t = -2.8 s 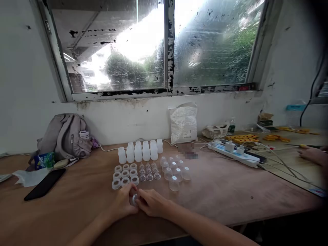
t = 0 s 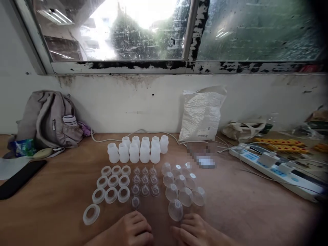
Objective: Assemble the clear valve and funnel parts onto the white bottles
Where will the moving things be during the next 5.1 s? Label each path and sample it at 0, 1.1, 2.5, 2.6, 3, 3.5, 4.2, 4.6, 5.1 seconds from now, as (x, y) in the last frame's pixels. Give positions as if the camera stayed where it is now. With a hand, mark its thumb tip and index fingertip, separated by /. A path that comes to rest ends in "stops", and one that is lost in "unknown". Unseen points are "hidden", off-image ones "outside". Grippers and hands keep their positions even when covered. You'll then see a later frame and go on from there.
translucent screw collar ring: (124, 194) (123, 192) (135, 211) (135, 207) (147, 199) (144, 204) (147, 205) stops
clear silicone nipple valve: (135, 202) (135, 202) (135, 212) (135, 208) (148, 200) (144, 207) (147, 206) stops
left hand: (151, 241)/(153, 243) (123, 201)/(123, 201) (134, 212)/(136, 206) (133, 204)/(135, 204) (145, 190)/(146, 190) (146, 205)/(148, 201) (147, 211)/(150, 203) (145, 211)/(150, 200) (145, 211)/(148, 204)
right hand: (178, 235)/(171, 236) (140, 226)/(132, 211) (149, 221)/(140, 220) (150, 218)/(141, 214) (152, 206)/(149, 196) (149, 208)/(148, 203) (149, 209)/(150, 205) (150, 211)/(149, 203) (151, 213)/(149, 206)

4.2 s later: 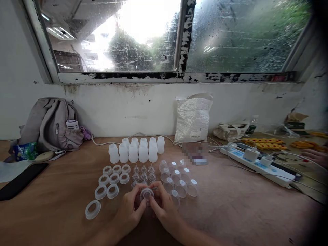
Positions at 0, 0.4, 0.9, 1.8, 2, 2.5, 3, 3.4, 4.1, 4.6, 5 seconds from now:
translucent screw collar ring: (147, 195) (148, 195) (147, 197) (148, 197) (149, 198) (149, 200) (149, 202) (149, 202) (149, 199) (149, 202) (149, 199)
clear silicone nipple valve: (147, 197) (148, 197) (147, 199) (149, 200) (149, 201) (149, 202) (149, 204) (149, 205) (149, 202) (149, 204) (149, 201)
left hand: (147, 199)/(150, 192) (146, 199)/(149, 189) (145, 200)/(148, 194) (148, 194)/(147, 198) (148, 194)/(148, 199) (148, 195)/(146, 200) (149, 197)/(146, 202) (148, 198)/(145, 201) (148, 195)/(145, 198) (148, 197)/(145, 202) (148, 195)/(146, 198)
right hand: (148, 196)/(149, 193) (149, 200)/(149, 192) (151, 202)/(148, 195) (149, 194)/(149, 197) (149, 194)/(149, 197) (149, 194)/(148, 199) (150, 196)/(149, 201) (149, 197)/(148, 201) (151, 194)/(148, 198) (150, 198)/(148, 202) (149, 198)/(148, 198)

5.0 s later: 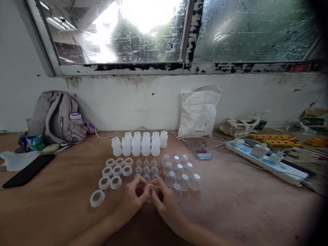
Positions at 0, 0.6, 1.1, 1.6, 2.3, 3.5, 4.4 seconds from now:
translucent screw collar ring: (151, 191) (151, 196) (154, 188) (145, 185) (144, 192) (143, 188) (165, 169)
clear silicone nipple valve: (151, 193) (152, 200) (154, 193) (149, 187) (145, 193) (149, 192) (172, 170)
white plastic bottle: (117, 147) (117, 147) (117, 147) (117, 147) (117, 147) (116, 147) (142, 183)
left hand: (150, 187)/(148, 190) (149, 203)/(152, 198) (149, 193)/(154, 186) (146, 182)/(147, 180) (145, 181)/(146, 193) (121, 149)/(116, 145) (141, 189)/(140, 177)
right hand: (151, 190)/(150, 190) (154, 198)/(152, 194) (155, 190)/(154, 188) (151, 188)/(147, 182) (148, 192)/(155, 206) (151, 194)/(155, 203) (177, 173)/(173, 171)

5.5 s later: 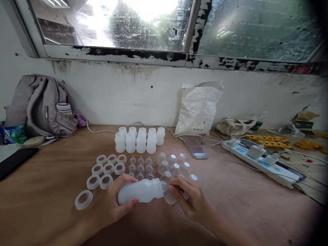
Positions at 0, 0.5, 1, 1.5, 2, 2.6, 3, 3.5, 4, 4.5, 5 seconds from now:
translucent screw collar ring: (158, 189) (158, 192) (160, 194) (161, 196) (164, 201) (162, 192) (160, 204) (158, 217) (162, 196) (155, 182) (153, 180)
clear silicone nipple valve: (165, 187) (165, 190) (168, 195) (168, 196) (171, 202) (170, 192) (168, 204) (169, 218) (172, 195) (163, 178) (161, 175)
white plastic bottle: (137, 192) (136, 194) (138, 195) (139, 196) (140, 205) (142, 199) (138, 201) (130, 218) (140, 202) (138, 193) (136, 190)
clear dome cap: (170, 195) (170, 195) (170, 195) hidden hidden hidden hidden hidden hidden (174, 194) (177, 168)
left hand: (137, 197)/(137, 185) (136, 201)/(137, 185) (140, 197)/(140, 189) (141, 204)/(139, 189) (140, 214)/(140, 195) (143, 208)/(142, 191) (137, 190)/(137, 192) (129, 222)/(130, 208) (141, 219)/(143, 193) (142, 204)/(144, 188) (139, 199)/(136, 180)
right hand: (173, 188)/(169, 190) (170, 185)/(180, 202) (162, 206)/(159, 185) (163, 203)/(160, 188) (160, 211)/(163, 201) (167, 194)/(161, 182) (158, 218)/(158, 194) (153, 241)/(161, 208) (157, 207)/(159, 191) (175, 191)/(171, 183) (187, 164)/(184, 161)

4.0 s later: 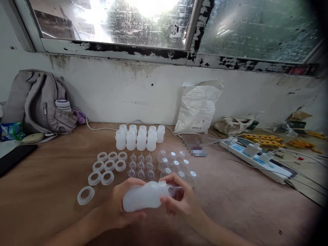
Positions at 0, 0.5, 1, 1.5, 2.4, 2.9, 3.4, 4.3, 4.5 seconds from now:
translucent screw collar ring: (163, 191) (157, 179) (155, 177) (157, 182) (159, 202) (166, 220) (160, 198) (109, 134) (109, 134)
clear silicone nipple valve: (173, 190) (165, 175) (162, 172) (165, 180) (167, 202) (174, 220) (169, 198) (108, 128) (108, 128)
white plastic bottle: (142, 197) (140, 188) (138, 186) (139, 189) (138, 204) (143, 223) (144, 198) (111, 141) (111, 141)
clear dome cap: hidden (174, 190) (178, 164) (166, 180) (169, 202) (175, 221) (170, 198) (108, 129) (108, 129)
left hand: (144, 213)/(146, 189) (144, 199)/(145, 184) (141, 195)/(138, 177) (143, 198)/(140, 181) (140, 216)/(141, 195) (142, 236)/(144, 209) (142, 212)/(150, 193) (116, 144)/(111, 139) unknown
right hand: (159, 202)/(161, 187) (176, 187)/(172, 180) (188, 161)/(185, 158) (170, 178)/(168, 173) (165, 187)/(160, 201) (176, 209)/(160, 215) (167, 194)/(161, 180) (156, 202)/(151, 198) (155, 203)/(150, 198)

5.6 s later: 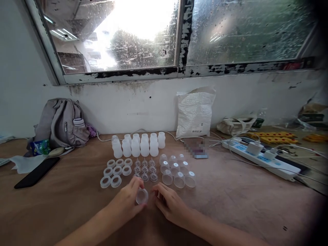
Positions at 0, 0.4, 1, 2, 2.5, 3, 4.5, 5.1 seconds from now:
translucent screw collar ring: (141, 197) (147, 194) (154, 189) (154, 197) (152, 191) (153, 196) (154, 192) (154, 197)
clear silicone nipple valve: (136, 176) (136, 177) (149, 189) (153, 195) (152, 190) (154, 198) (154, 196) (154, 200)
left hand: (142, 203)/(143, 192) (139, 178)/(136, 171) (155, 200)/(158, 194) (155, 205)/(156, 191) (152, 192)/(152, 189) (152, 195)/(152, 196) (150, 197)/(152, 190) (153, 196)/(151, 196)
right hand: (157, 199)/(152, 195) (157, 201)/(149, 196) (159, 199)/(158, 188) (157, 185)/(158, 192) (154, 191)/(152, 189) (156, 195)/(156, 195) (160, 198)/(154, 191) (156, 197)/(155, 197)

